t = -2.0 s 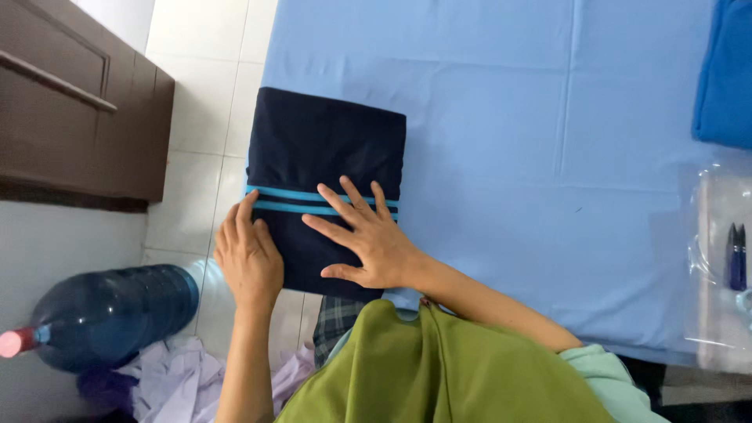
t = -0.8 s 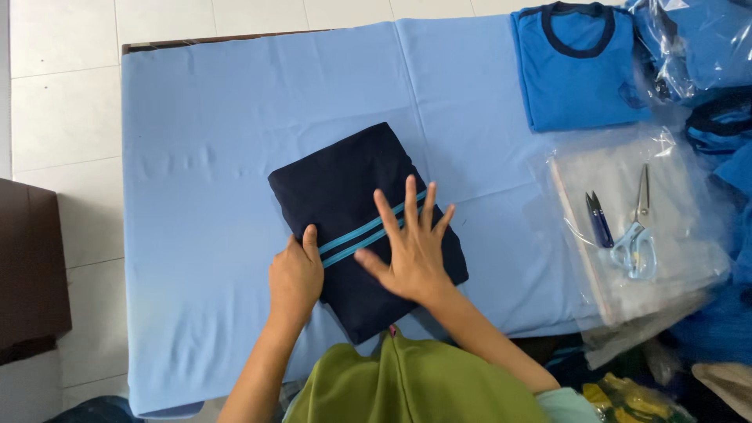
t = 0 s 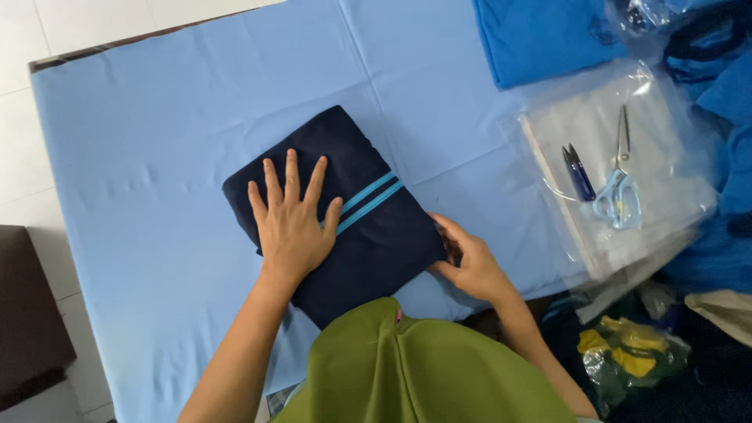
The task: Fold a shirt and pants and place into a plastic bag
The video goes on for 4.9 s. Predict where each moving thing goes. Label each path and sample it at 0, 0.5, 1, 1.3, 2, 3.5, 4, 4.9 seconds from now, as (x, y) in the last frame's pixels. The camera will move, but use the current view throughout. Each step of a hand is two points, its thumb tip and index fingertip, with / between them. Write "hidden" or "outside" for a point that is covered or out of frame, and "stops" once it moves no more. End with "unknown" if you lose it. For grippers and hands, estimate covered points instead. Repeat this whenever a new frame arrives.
navy pants with light blue stripes: (337, 215) (336, 216) (286, 146) stops
blue shirt with navy collar: (550, 33) (550, 33) (550, 33) (550, 33) (535, 14) (470, 103) (458, 260) (323, 240)
left hand: (340, 208)/(323, 167) (369, 177)/(354, 137) (191, 273)/(153, 257) (169, 284)/(130, 268) (158, 301)/(120, 280) (375, 199)/(345, 149) (369, 308)/(352, 255) (259, 261)/(221, 248)
right hand: (430, 277)/(429, 219) (455, 258)/(444, 258) (445, 210)/(440, 194) (459, 217)/(458, 230) (484, 72)/(501, 10) (500, 78)/(505, 43) (519, 223)/(531, 137) (385, 199)/(406, 167)

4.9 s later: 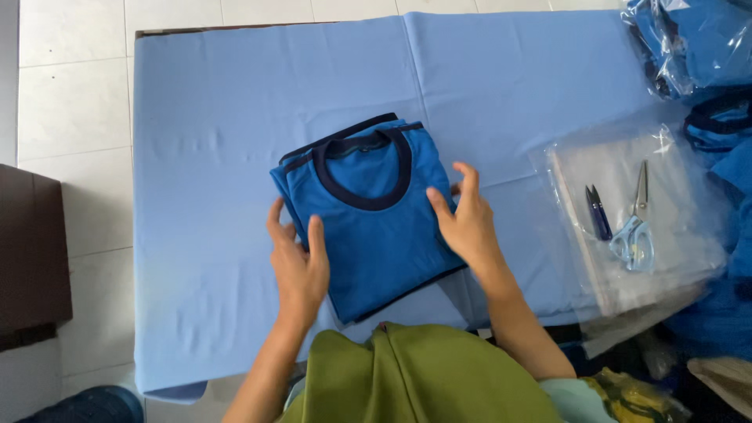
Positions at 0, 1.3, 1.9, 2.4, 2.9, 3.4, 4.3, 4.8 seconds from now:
navy pants with light blue stripes: (358, 126) (358, 126) (358, 126) (358, 126) (358, 126) (358, 126) (333, 147) (390, 196)
blue shirt with navy collar: (370, 223) (374, 228) (374, 228) (374, 228) (374, 228) (374, 228) (384, 226) (452, 185)
clear plastic bag: (635, 223) (635, 223) (649, 210) (657, 199) outside (561, 136) (223, 281) (186, 282)
dark blue thread snips: (598, 213) (601, 208) (606, 209) (624, 200) (642, 191) stops
left hand: (315, 227)/(281, 213) (295, 267)/(286, 254) (299, 270)/(296, 261) (301, 271)/(300, 260) (301, 271)/(300, 261) (279, 294)/(278, 251) (174, 331)/(128, 328) (311, 320)/(280, 279)
right hand: (429, 199)/(452, 175) (580, 216)/(598, 216) (599, 215)/(602, 209) (679, 193)/(682, 191) outside (545, 185)/(505, 171) (395, 214)/(425, 207) (470, 169)/(493, 165)

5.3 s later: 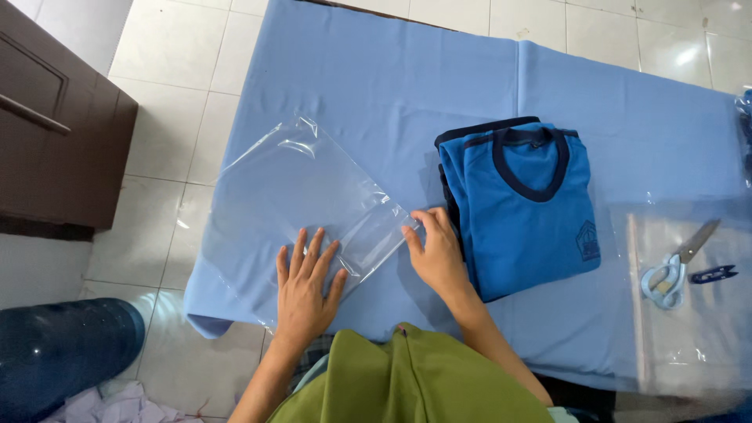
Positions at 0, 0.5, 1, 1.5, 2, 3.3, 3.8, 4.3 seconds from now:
clear plastic bag: (305, 217) (299, 224) (309, 221) (300, 219) (304, 221) (321, 211) (318, 203) (318, 198)
left hand: (347, 277)/(338, 250) (337, 273)/(337, 253) (398, 246)/(397, 208) (391, 242)/(392, 205) (388, 238)/(387, 201) (397, 244)/(388, 206) (381, 212)/(375, 183) (366, 194)/(358, 174)
right hand: (403, 238)/(416, 220) (399, 245)/(402, 225) (411, 232)/(398, 212) (394, 231)/(408, 232) (418, 218)/(411, 190) (395, 209)/(396, 201) (413, 205)/(414, 212) (412, 245)/(402, 233)

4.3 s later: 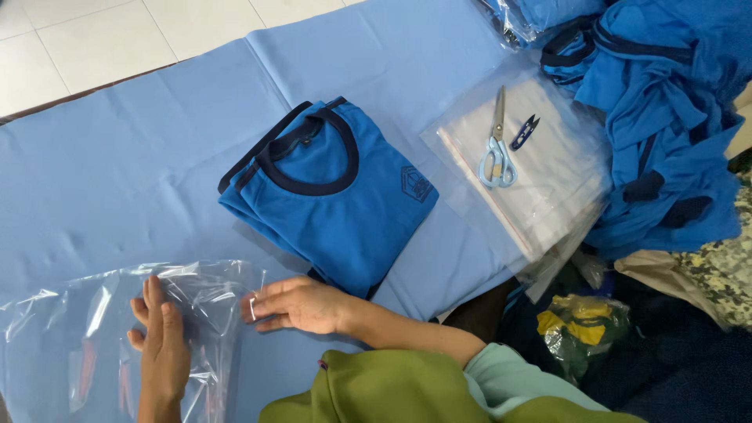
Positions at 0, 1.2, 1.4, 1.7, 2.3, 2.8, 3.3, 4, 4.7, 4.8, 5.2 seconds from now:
navy pants with light blue stripes: (261, 145) (261, 145) (261, 145) (261, 145) (261, 145) (264, 144) (395, 301) (322, 173) (452, 234) (450, 233) (360, 202)
blue shirt with navy collar: (336, 196) (336, 196) (336, 196) (336, 196) (336, 196) (338, 210) (373, 223) (383, 246) (360, 221) (354, 220) (393, 200)
clear plastic bag: (123, 347) (152, 351) (138, 355) (129, 349) (97, 349) (110, 345) stops
left hand: (165, 311)/(154, 285) (162, 345)/(125, 321) (153, 363)/(108, 343) (130, 359)/(92, 333) (251, 340)/(235, 304) (294, 276)/(272, 260) (333, 242)/(306, 254) (371, 248)/(329, 252) (367, 243)/(334, 255) (360, 242)/(335, 253) (305, 323)/(271, 292)
right hand: (260, 312)/(248, 302) (282, 318)/(278, 285) (280, 314)/(283, 307) (269, 311)/(271, 298) (318, 249)/(312, 217) (339, 182)/(359, 168) (392, 192)/(399, 186) (383, 223)/(401, 194) (350, 287)/(378, 201) (346, 274)/(373, 200) (370, 256)/(396, 181)

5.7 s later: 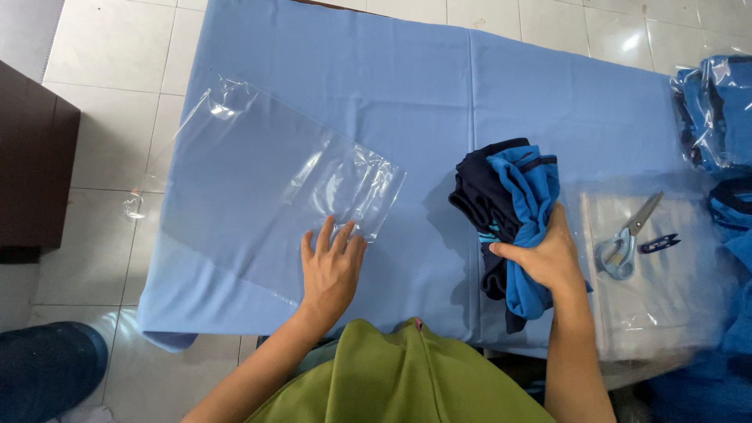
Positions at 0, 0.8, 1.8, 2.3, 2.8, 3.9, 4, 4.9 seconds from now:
navy pants with light blue stripes: (484, 211) (494, 229) (467, 236) (454, 255) (397, 274) (450, 274) (452, 276) (369, 269)
blue shirt with navy collar: (530, 217) (541, 228) (521, 239) (511, 245) (446, 243) (498, 234) (497, 239) (400, 243)
clear plastic bag: (270, 188) (266, 189) (277, 183) (283, 179) (264, 179) (254, 181) (249, 184) (239, 192)
left hand: (365, 253)/(362, 245) (349, 245)/(363, 244) (347, 251)/(353, 243) (325, 288)/(370, 239) (321, 261)/(339, 211) (326, 274)/(342, 256) (321, 273)/(337, 256) (297, 287)/(301, 222)
right hand: (488, 253)/(542, 209) (496, 270)/(533, 223) (482, 283)/(506, 226) (480, 309)/(488, 250) (432, 332)/(417, 256) (496, 334)/(480, 271) (495, 337)/(479, 273) (405, 323)/(385, 259)

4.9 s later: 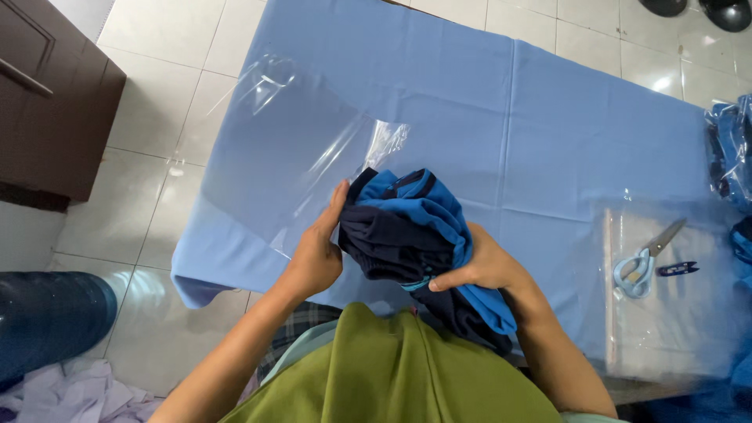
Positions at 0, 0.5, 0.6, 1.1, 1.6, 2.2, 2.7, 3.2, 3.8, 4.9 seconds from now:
navy pants with light blue stripes: (396, 249) (374, 264) (376, 268) (346, 190) (367, 179) (442, 176) (448, 217) (458, 207) (440, 268) (478, 215)
blue shirt with navy collar: (437, 220) (403, 223) (401, 227) (403, 197) (423, 181) (500, 193) (489, 192) (514, 197) (470, 204) (540, 215)
clear plastic bag: (294, 153) (283, 166) (281, 166) (291, 140) (372, 117) (471, 100) (426, 93) (429, 97) (396, 119) (535, 133)
left hand: (331, 252)/(345, 190) (325, 280)/(351, 197) (329, 284)/(357, 201) (387, 258)/(435, 224) (450, 261)/(497, 241) (465, 236)/(483, 228) (437, 186)/(453, 179) (410, 193)/(437, 180) (482, 198)/(472, 161) (490, 235)/(437, 149)
right hand: (431, 298)/(419, 236) (413, 281)/(415, 209) (414, 279)/(416, 205) (408, 253)/(433, 197) (436, 236)/(470, 195) (448, 250)/(477, 219) (451, 246)/(476, 209) (460, 243)/(478, 205) (433, 234)/(469, 192) (467, 266)/(489, 233)

